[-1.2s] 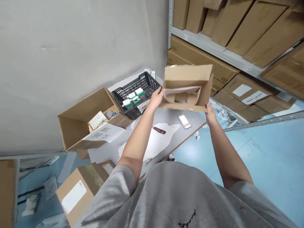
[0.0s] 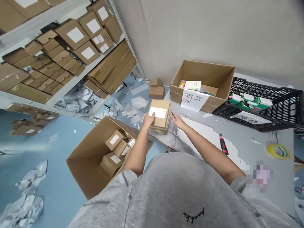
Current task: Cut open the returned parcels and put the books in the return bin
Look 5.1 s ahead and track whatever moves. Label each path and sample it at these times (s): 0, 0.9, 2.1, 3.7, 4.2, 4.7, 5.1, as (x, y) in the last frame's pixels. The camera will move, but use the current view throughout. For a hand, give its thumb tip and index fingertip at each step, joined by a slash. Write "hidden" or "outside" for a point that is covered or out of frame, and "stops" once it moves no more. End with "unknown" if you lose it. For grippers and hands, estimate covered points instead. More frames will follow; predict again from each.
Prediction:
oblong taped cardboard parcel: (159, 114) (199, 123) (196, 128) hidden hidden hidden (196, 127)
red and black utility knife: (223, 144) (223, 144) (222, 140) (193, 126) (195, 126) (208, 132) (215, 135)
left hand: (155, 113)/(150, 113) (193, 126)/(199, 121) (191, 127)/(183, 123) unknown
right hand: (170, 115)/(170, 112) (211, 128)/(207, 130) (220, 144)/(223, 141) (193, 126)/(190, 123) (196, 128)/(193, 123) (210, 135)/(205, 130) (218, 140)/(213, 132)

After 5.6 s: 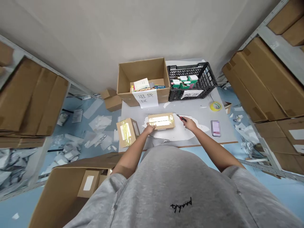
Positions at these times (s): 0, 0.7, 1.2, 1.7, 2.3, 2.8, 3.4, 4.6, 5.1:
red and black utility knife: (182, 119) (175, 123) (176, 123) (177, 121) (176, 115) (177, 121) (180, 127) hidden (179, 125)
left hand: (156, 125)/(149, 124) (168, 119)/(168, 112) (168, 119)/(166, 113) (168, 119)/(166, 113) (171, 124)/(167, 117) (173, 128)/(169, 120) (174, 128)/(171, 121) (174, 125)/(171, 119) (173, 122)/(171, 120)
right hand: (181, 120)/(180, 119) (171, 120)/(173, 122) (172, 120)/(174, 121) (174, 119)/(176, 121) (171, 117)/(175, 117) (175, 116)/(175, 118) (177, 124)/(176, 120) unknown

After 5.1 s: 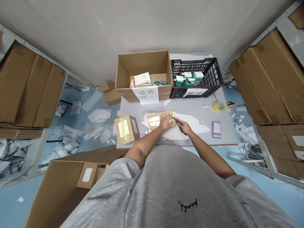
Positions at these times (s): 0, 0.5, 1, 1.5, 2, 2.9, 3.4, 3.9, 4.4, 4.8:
red and black utility knife: (180, 125) (180, 125) (179, 125) (180, 126) (177, 121) (178, 118) (176, 115) (174, 117) (172, 121) (171, 120)
left hand: (174, 122)/(172, 120) (173, 120)/(170, 118) (174, 119)/(172, 119) (173, 119)/(171, 116) (168, 125)/(163, 110) (155, 116)/(149, 113) (165, 117)/(162, 109) (165, 116)/(163, 109) stops
right hand: (178, 124)/(177, 120) (178, 123)/(177, 118) (177, 122)/(176, 118) (178, 124)/(177, 121) (176, 122)/(176, 120) (173, 121)/(178, 117) (170, 118)/(174, 115) unknown

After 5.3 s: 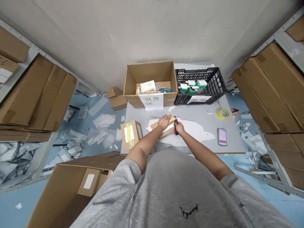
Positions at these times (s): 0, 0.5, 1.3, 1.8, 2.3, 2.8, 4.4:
red and black utility knife: (176, 127) (178, 120) (182, 130) (182, 131) (182, 131) hidden (181, 124)
left hand: (172, 122)/(170, 116) (173, 126)/(173, 118) (175, 133)/(173, 124) (176, 134)/(174, 125) (175, 134)/(174, 126) (175, 133)/(173, 126) (176, 126)/(174, 126)
right hand: (175, 122)/(174, 124) (174, 123)/(177, 122) (181, 128)/(181, 124) stops

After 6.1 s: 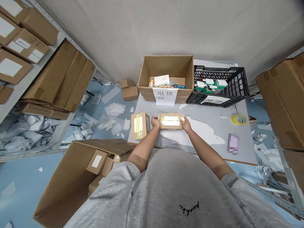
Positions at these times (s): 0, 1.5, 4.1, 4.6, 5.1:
red and black utility knife: hidden hidden hidden (190, 129) (180, 127)
left hand: (157, 117)/(158, 118) (163, 115)/(163, 115) (171, 125)/(162, 121) (170, 125)/(162, 125) (170, 128)/(162, 124)

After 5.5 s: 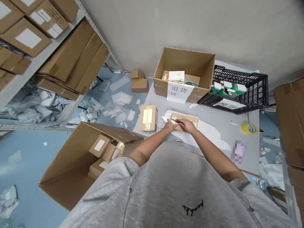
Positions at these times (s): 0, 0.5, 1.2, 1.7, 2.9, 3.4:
red and black utility knife: (180, 122) (179, 122) (185, 123) (203, 129) (200, 131) (195, 132)
left hand: (178, 125)/(170, 122) (178, 125)/(170, 122) (178, 125)/(169, 121) (178, 125)/(168, 121) (193, 125)/(194, 117) (193, 125)/(194, 117)
right hand: (179, 123)/(176, 120) (179, 123)/(176, 121) (187, 125)/(183, 123) (205, 132)/(201, 129) (198, 128)/(199, 129) (198, 127)/(194, 129)

